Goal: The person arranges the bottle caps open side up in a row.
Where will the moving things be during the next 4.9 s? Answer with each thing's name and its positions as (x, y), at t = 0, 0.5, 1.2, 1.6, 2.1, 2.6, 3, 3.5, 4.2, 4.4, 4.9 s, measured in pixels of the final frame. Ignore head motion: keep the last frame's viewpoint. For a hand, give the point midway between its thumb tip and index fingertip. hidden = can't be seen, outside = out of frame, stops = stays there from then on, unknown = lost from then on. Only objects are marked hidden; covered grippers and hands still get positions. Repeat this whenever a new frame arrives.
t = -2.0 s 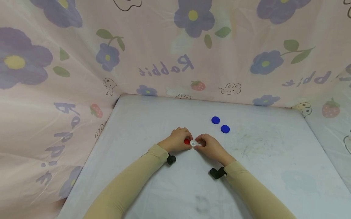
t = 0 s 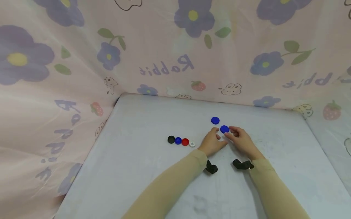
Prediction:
large blue bottle cap: (224, 129) (223, 130) (222, 134) (221, 136) (220, 133) (209, 134) (205, 133) (203, 132) stops
left hand: (225, 136) (224, 137) (223, 137) (222, 137) (222, 135) (210, 134) (205, 133) (204, 133) stops
right hand: (230, 131) (228, 132) (226, 134) (226, 136) (226, 134) (216, 134) (211, 134) (209, 135) stops

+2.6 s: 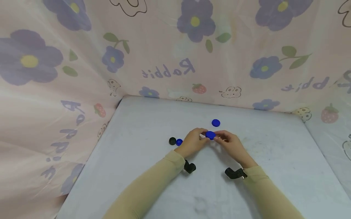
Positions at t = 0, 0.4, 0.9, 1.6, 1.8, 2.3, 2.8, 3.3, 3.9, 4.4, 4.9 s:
large blue bottle cap: (210, 135) (206, 134) (204, 134) (204, 134) (204, 134) (203, 133) (203, 132) (203, 134) (202, 140) (201, 144) (201, 145)
left hand: (211, 135) (206, 134) (204, 134) (203, 134) (203, 134) (202, 133) (202, 131) (202, 133) (202, 141) (202, 145) (201, 147)
right hand: (216, 136) (211, 136) (209, 136) (211, 135) (211, 135) (209, 135) (208, 135) (208, 135) (205, 143) (205, 147) (205, 147)

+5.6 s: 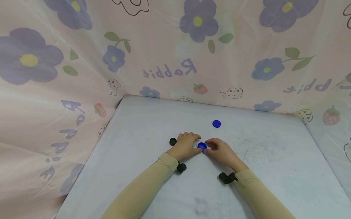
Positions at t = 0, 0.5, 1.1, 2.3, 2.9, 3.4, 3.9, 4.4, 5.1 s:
large blue bottle cap: (217, 123) (217, 123) (217, 123) (214, 126) (213, 127) (211, 128) (207, 133) stops
left hand: (203, 145) (209, 137) (218, 127) (214, 128) (213, 129) (212, 130) (209, 134) stops
right hand: (207, 147) (214, 141) (225, 126) (218, 128) (217, 129) (216, 128) (213, 134) stops

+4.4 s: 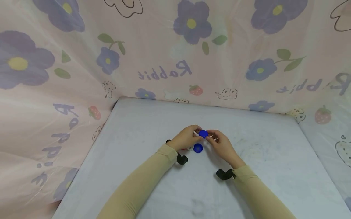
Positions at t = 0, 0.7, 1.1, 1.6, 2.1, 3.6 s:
large blue bottle cap: (203, 134) (204, 133) (202, 133) (202, 133) (201, 134) (208, 146)
left hand: (205, 135) (204, 134) (202, 132) (202, 132) (200, 132) (209, 147)
right hand: (208, 135) (210, 135) (209, 135) (209, 134) (206, 134) (211, 149)

